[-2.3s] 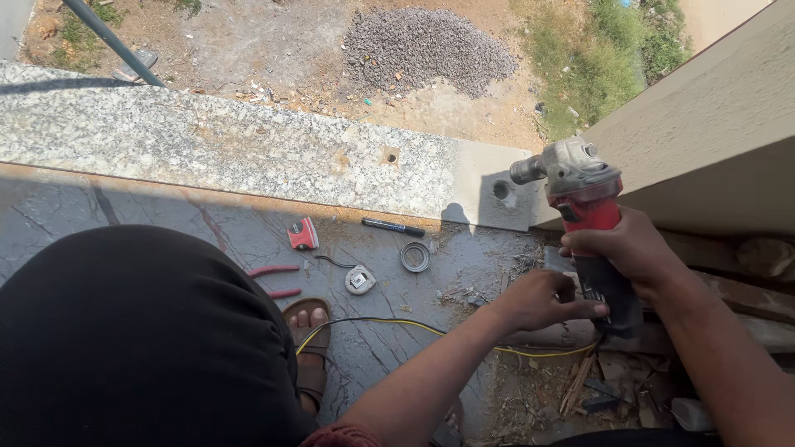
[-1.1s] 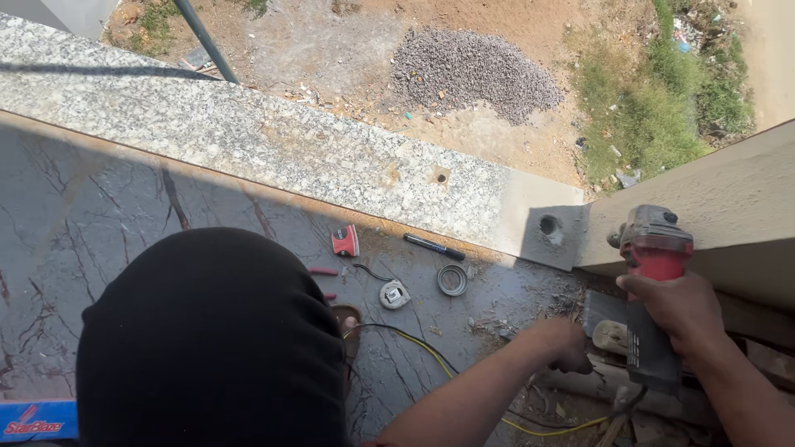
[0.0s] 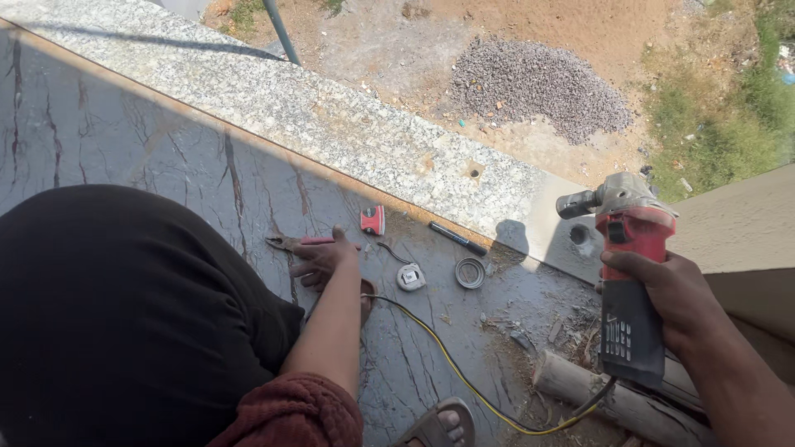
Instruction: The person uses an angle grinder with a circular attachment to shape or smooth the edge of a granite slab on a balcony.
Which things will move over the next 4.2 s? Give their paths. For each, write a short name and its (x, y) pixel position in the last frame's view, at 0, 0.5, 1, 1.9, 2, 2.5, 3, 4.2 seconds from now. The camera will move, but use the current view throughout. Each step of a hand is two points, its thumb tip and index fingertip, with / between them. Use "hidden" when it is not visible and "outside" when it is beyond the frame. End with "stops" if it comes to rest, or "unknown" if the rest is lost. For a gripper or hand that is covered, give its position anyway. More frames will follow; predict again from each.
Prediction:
red and black angle grinder: (634, 276) (629, 277) (640, 296) (619, 327) (623, 324) (642, 337) (661, 346) (686, 350)
red-handled pliers: (302, 246) (323, 205) (513, 213) (540, 255) (556, 265) (569, 270) (597, 291) (548, 247)
left hand: (339, 231)/(290, 249) (346, 205)/(301, 206) (531, 235)/(518, 229) (549, 297)/(547, 296) (553, 305)/(553, 302) (568, 308)/(569, 303) (587, 315)/(588, 311) (583, 293)/(570, 279)
right hand: (610, 258)/(610, 262) (611, 257)/(603, 265) (612, 285)/(619, 287) (595, 312)/(597, 315) (600, 312)/(604, 313) (619, 318)/(621, 326) (657, 323)/(644, 331) (671, 329)/(675, 338)

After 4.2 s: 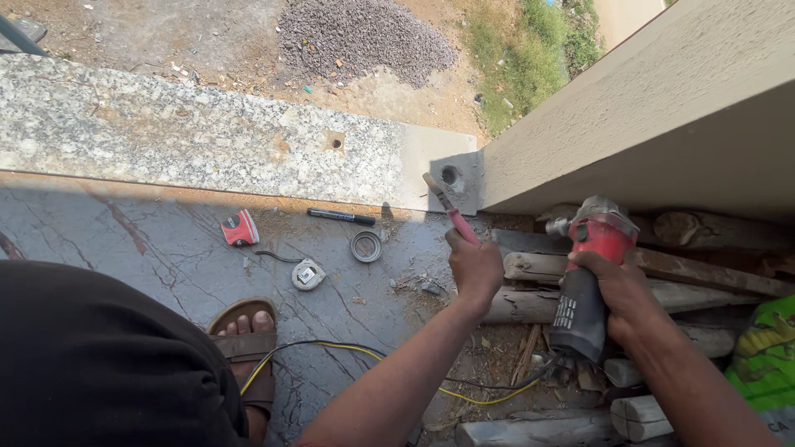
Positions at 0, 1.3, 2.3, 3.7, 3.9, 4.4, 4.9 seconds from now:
red and black angle grinder: (591, 273) (590, 269) (584, 264) (674, 302) (713, 291) (602, 280) (603, 237)
red-handled pliers: (456, 217) (462, 213) (501, 240) (484, 180) (483, 160) (440, 138) (447, 146)
left hand: (495, 248)/(479, 237) (485, 248)/(478, 236) (516, 268)/(512, 254) (512, 210)/(495, 201) (507, 196)/(490, 185) (465, 172)/(449, 161) (472, 178)/(455, 171)
right hand: (577, 259)/(579, 264) (575, 258)/(571, 260) (568, 258)/(570, 251) (725, 303)/(634, 262) (782, 287)/(673, 248) (583, 268)/(586, 258) (587, 215)/(599, 206)

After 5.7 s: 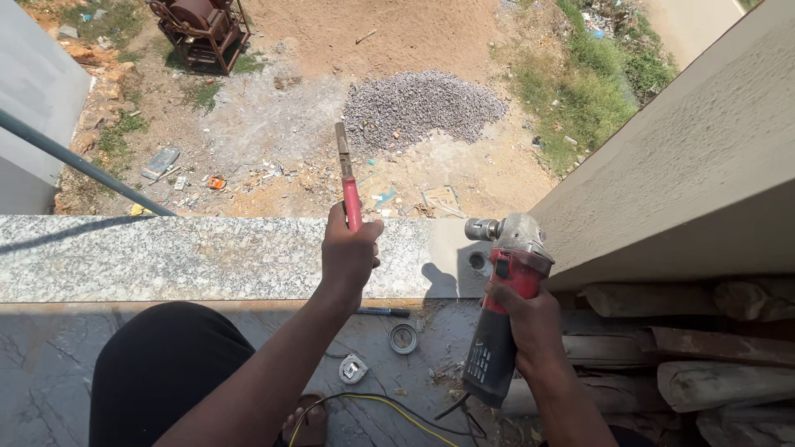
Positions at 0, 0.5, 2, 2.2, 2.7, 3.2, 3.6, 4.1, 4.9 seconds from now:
red and black angle grinder: (507, 300) (487, 298) (477, 311) (476, 306) (483, 302) (488, 309) (485, 311) (494, 310) (534, 356)
red-handled pliers: (350, 189) (351, 234) (376, 232) (365, 227) (339, 211) (299, 216) (356, 221) (297, 208) (374, 195)
left hand: (381, 224)/(365, 213) (384, 260)/(352, 248) (395, 265)/(401, 260) (392, 260)/(396, 262) (370, 245)/(370, 240) (353, 239)/(343, 235) (388, 263)/(375, 253) (344, 224)/(333, 220) (383, 257)/(374, 223)
right hand: (489, 287)/(495, 278) (458, 299)/(484, 287) (454, 307)/(467, 291) (455, 304)/(468, 290) (461, 302)/(472, 287) (470, 303)/(482, 288) (470, 306)/(478, 296) (464, 319)/(472, 277) (555, 379)/(505, 315)

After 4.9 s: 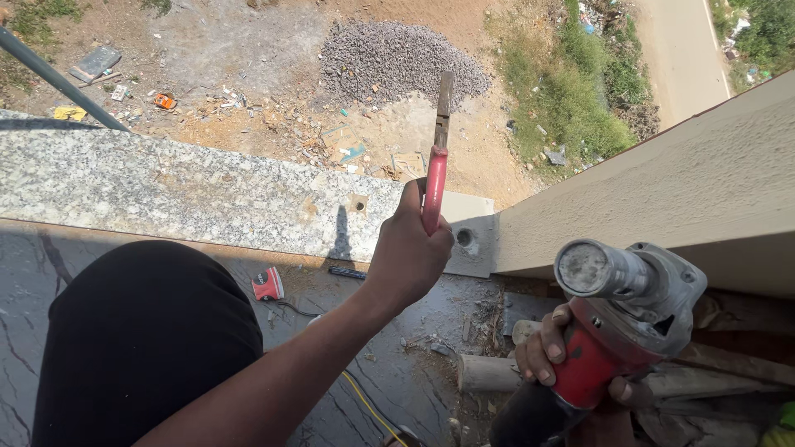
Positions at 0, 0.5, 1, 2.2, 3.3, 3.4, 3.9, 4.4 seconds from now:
red and black angle grinder: (594, 358) (596, 331) (596, 334) (616, 359) (539, 319) (544, 320) (532, 317) (515, 315)
red-handled pliers: (437, 161) (469, 175) (472, 210) (447, 184) (408, 212) (368, 215) (385, 226) (467, 275)
left hand: (438, 232)/(427, 193) (394, 203)/(433, 170) (390, 198)/(426, 176) (377, 171)/(411, 146) (430, 247)/(423, 240) (410, 239)/(391, 234) (430, 260)/(409, 247) (459, 301)/(447, 274)
right hand: (619, 385)/(561, 312) (605, 340)/(581, 283) (604, 339)/(573, 287) (651, 366)/(586, 319) (520, 308)/(531, 289) (525, 306)/(540, 287) (502, 306)/(518, 293) (500, 303)/(506, 294)

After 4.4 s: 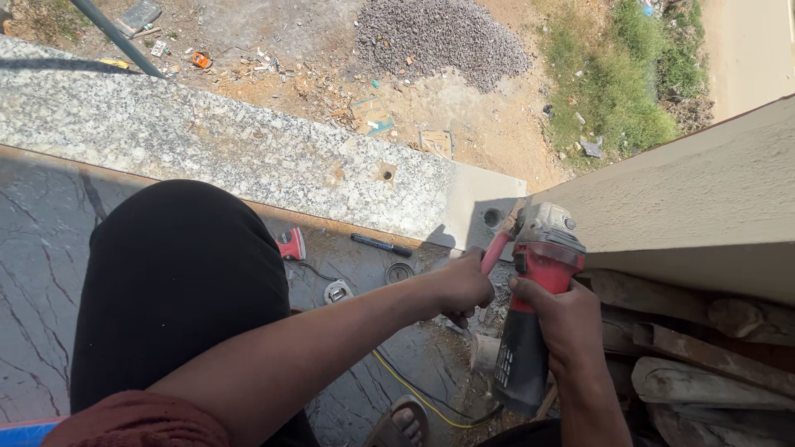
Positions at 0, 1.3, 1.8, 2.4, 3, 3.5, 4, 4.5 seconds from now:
red and black angle grinder: (537, 298) (598, 293) (570, 268) (562, 282) (638, 313) (576, 278) (534, 263) (529, 265)
red-handled pliers: (497, 246) (449, 185) (448, 159) (449, 176) (439, 281) (403, 297) stops
left hand: (480, 277)/(470, 251) (471, 225)/(453, 214) (472, 200)/(453, 197) (476, 214)/(461, 212) (431, 295)/(419, 275) (539, 324)/(521, 295) (540, 340)/(501, 295) (532, 343)/(501, 299)
right hand: (523, 284)/(529, 276) (581, 293)/(584, 260) (543, 266)/(556, 263) (547, 263)/(556, 255) (720, 324)/(613, 266) (604, 254)/(582, 243) (567, 235)/(536, 235) (541, 234)/(525, 240)

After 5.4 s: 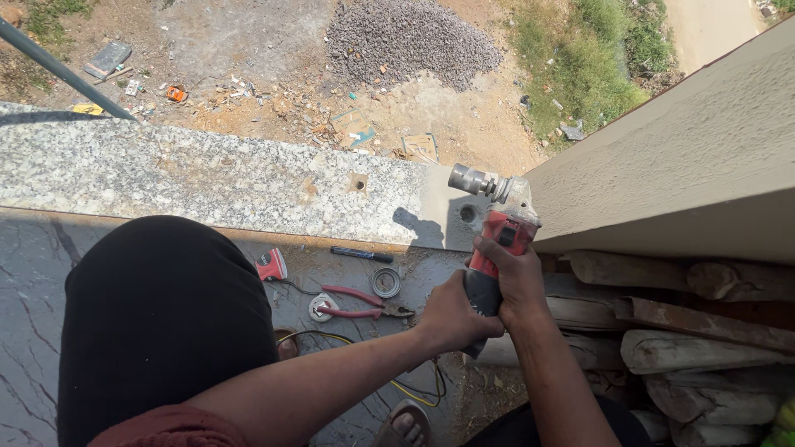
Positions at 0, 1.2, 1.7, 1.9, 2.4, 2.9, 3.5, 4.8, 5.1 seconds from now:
red and black angle grinder: (494, 258) (483, 249) (474, 223) (487, 220) (452, 223) (404, 127) (371, 145) (405, 168) (405, 162)
red-handled pliers: (368, 307) (368, 307) (368, 307) (368, 307) (368, 307) (368, 307) (375, 301) (610, 239) (599, 243)
left hand: (499, 329)/(470, 291) (496, 291)/(458, 217) (472, 248)/(451, 190) (486, 262)/(463, 189) (493, 236)/(445, 175) (411, 151)/(419, 54) (378, 163)/(414, 98) (426, 165)/(473, 145) (428, 159)/(472, 139)
right hand: (477, 242)/(486, 234) (485, 246)/(465, 230) (462, 228)/(445, 229) (474, 228)/(456, 227) (439, 249)/(431, 248) (436, 270)/(447, 255) (356, 304)/(368, 286) (515, 244)/(513, 234) (505, 248)/(503, 239)

